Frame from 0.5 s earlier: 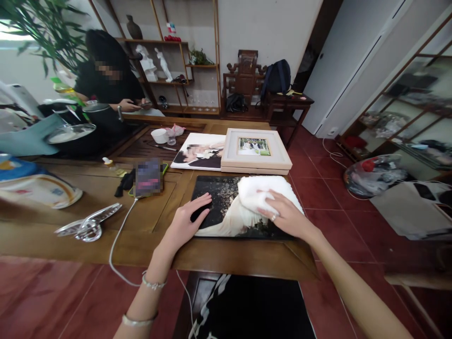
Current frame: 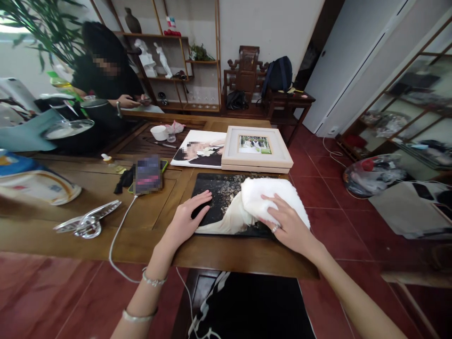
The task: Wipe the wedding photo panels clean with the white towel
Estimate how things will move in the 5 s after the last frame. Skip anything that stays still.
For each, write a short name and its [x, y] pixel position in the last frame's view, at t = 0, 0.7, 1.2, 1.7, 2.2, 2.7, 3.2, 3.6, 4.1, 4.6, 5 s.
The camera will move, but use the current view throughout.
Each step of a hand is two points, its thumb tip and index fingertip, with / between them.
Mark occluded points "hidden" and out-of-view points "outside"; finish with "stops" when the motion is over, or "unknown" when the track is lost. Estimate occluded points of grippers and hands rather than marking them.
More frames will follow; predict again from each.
white fluffy towel: [273, 202] [267, 198] [261, 198] [258, 212] [256, 197] [257, 231] [249, 185] [253, 231] [245, 196] [244, 199] [249, 240]
right hand: [264, 219]/[266, 225] [259, 214]/[262, 219] [251, 216]/[248, 218] [252, 238]/[246, 239] [246, 216]/[243, 217] [258, 264]/[244, 264] [236, 200]/[234, 198] [248, 264]/[236, 263] [235, 215]/[229, 212] [232, 219]/[227, 216] [235, 276]/[228, 271]

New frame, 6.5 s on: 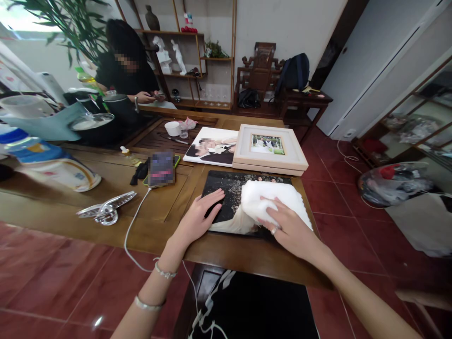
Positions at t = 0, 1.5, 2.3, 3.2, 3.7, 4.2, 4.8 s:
white fluffy towel: [274, 204] [285, 198] [275, 199] [276, 231] [266, 186] [266, 220] [259, 191]
right hand: [262, 221]/[261, 226] [274, 212]/[278, 221] [269, 212]/[277, 222] [267, 257]/[269, 264] [252, 194]/[251, 195] [258, 247]/[252, 247] [244, 199]/[245, 204]

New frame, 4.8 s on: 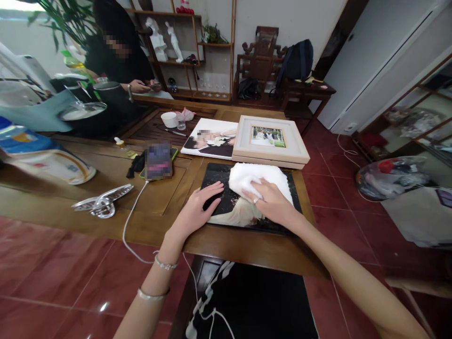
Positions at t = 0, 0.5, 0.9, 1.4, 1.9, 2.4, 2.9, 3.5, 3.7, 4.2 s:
white fluffy towel: [260, 184] [261, 192] [264, 232] [254, 173] [265, 222] [256, 192] [247, 183] [262, 222] [273, 196] [226, 169]
left hand: [220, 199]/[227, 189] [220, 199]/[227, 190] [221, 199]/[226, 190] [220, 199]/[226, 189] [221, 199]/[227, 190] [221, 199]/[227, 189] [215, 196]/[222, 178] [218, 198]/[227, 187] [220, 200]/[228, 193] [219, 199]/[227, 195]
right hand: [245, 192]/[245, 197] [247, 208]/[243, 209] [254, 259]/[241, 254] [239, 179]/[239, 184] [252, 249]/[245, 251] [243, 207]/[240, 209] [232, 197]/[229, 196] [254, 249]/[245, 248] [261, 209]/[262, 216] [210, 173]/[215, 180]

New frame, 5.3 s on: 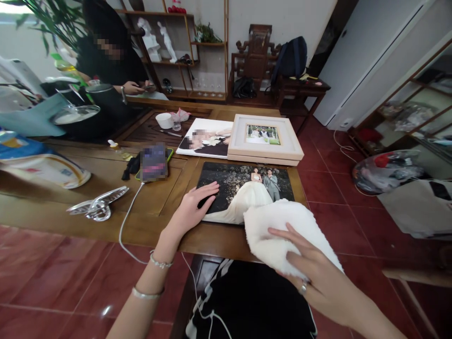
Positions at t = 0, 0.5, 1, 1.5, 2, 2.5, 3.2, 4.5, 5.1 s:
white fluffy towel: [290, 237] [271, 181] [277, 207] [269, 204] [267, 182] [264, 227] [256, 184] [251, 185] [260, 203]
right hand: [283, 267]/[286, 275] [263, 190]/[272, 200] [265, 224]/[270, 234] [259, 222]/[260, 227] [253, 193]/[255, 199] [253, 254]/[243, 251] [239, 196]/[239, 197] [236, 200]/[233, 200] [248, 222]/[243, 220]

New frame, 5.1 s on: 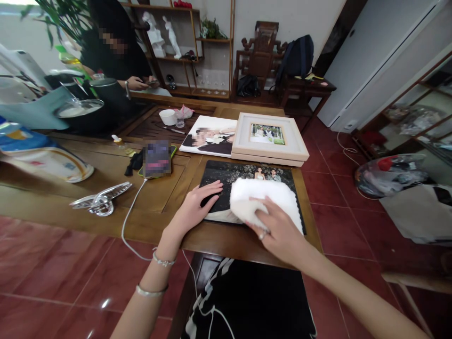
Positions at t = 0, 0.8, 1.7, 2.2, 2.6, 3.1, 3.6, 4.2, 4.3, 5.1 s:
white fluffy towel: [264, 203] [233, 208] [241, 172] [246, 173] [282, 178] [284, 223] [279, 184] [280, 226] [279, 223] [267, 202]
left hand: [219, 196]/[225, 191] [201, 194]/[212, 169] [219, 197]/[227, 191] [218, 197]/[226, 191] [219, 196]/[225, 184] stops
right hand: [252, 222]/[246, 220] [217, 243]/[211, 237] [223, 169]/[226, 178] [233, 174]/[234, 181] [275, 176]/[273, 183] [273, 246]/[276, 253] [269, 187]/[276, 198] [270, 248]/[269, 252] [269, 248]/[267, 252] [253, 218]/[251, 222]

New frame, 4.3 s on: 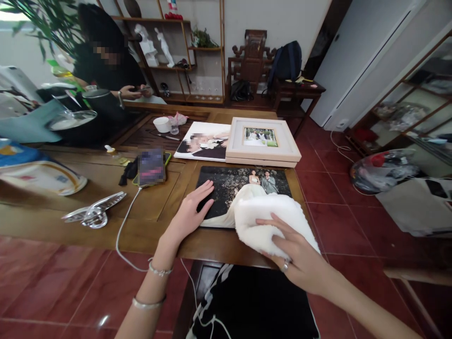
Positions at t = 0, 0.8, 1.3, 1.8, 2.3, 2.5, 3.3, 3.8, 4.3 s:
white fluffy towel: [274, 225] [261, 205] [260, 192] [252, 190] [250, 192] [244, 177] [253, 206] [235, 192] [250, 220]
left hand: [214, 200]/[218, 188] [214, 200]/[218, 187] [213, 200]/[218, 187] [213, 199]/[218, 187] [213, 200]/[218, 187] [213, 199]/[218, 187] [213, 199]/[218, 187] [200, 197]/[208, 174] [206, 197]/[219, 185]
right hand: [265, 251]/[264, 255] [248, 221]/[246, 225] [245, 202]/[246, 207] [238, 208]/[237, 212] [236, 209]/[234, 211] [227, 184]/[226, 187] [239, 226]/[236, 228] [217, 210]/[211, 211] [239, 245]/[233, 246]

